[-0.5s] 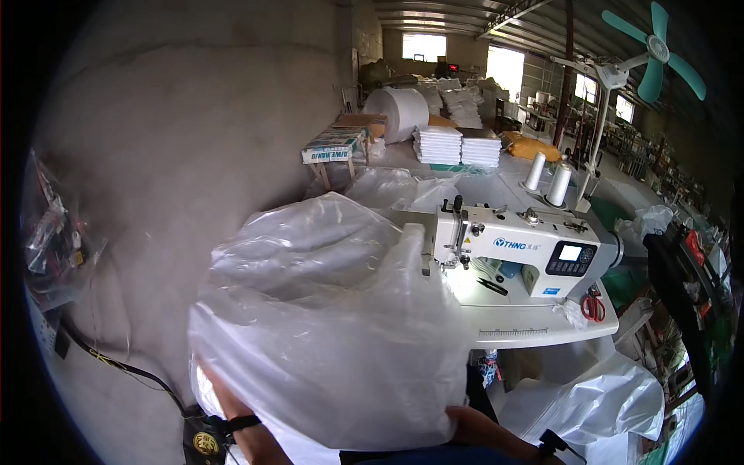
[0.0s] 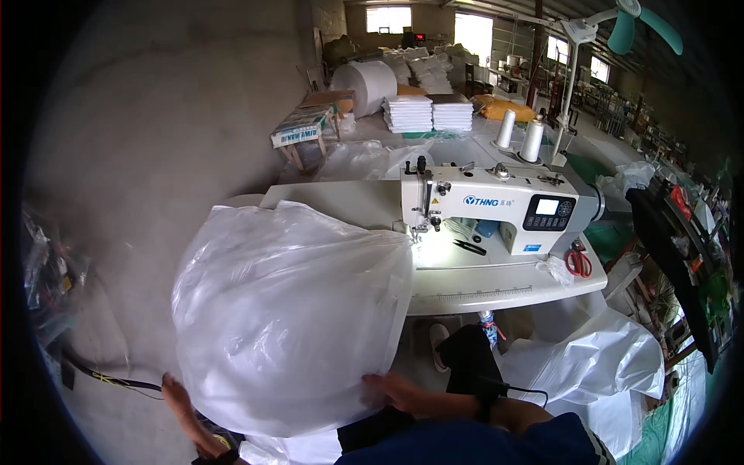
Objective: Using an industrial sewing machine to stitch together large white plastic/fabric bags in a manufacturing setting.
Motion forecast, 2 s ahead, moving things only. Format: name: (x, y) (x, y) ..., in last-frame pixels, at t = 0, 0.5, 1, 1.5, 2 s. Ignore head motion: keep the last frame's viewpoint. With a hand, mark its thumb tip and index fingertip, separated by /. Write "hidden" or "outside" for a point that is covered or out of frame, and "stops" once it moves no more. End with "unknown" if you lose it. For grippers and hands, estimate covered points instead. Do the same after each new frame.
large white plastic bag: (293, 320) (302, 329) (308, 330) stops
left hand: (178, 377)/(173, 372) (336, 302)/(322, 279) (387, 326)/(382, 324) (400, 332)/(402, 325) (404, 276)/(407, 267)
right hand: (361, 382)/(358, 381) (390, 388)/(393, 389) (403, 353)/(399, 358) (407, 316)/(413, 308) (415, 316)/(421, 300)

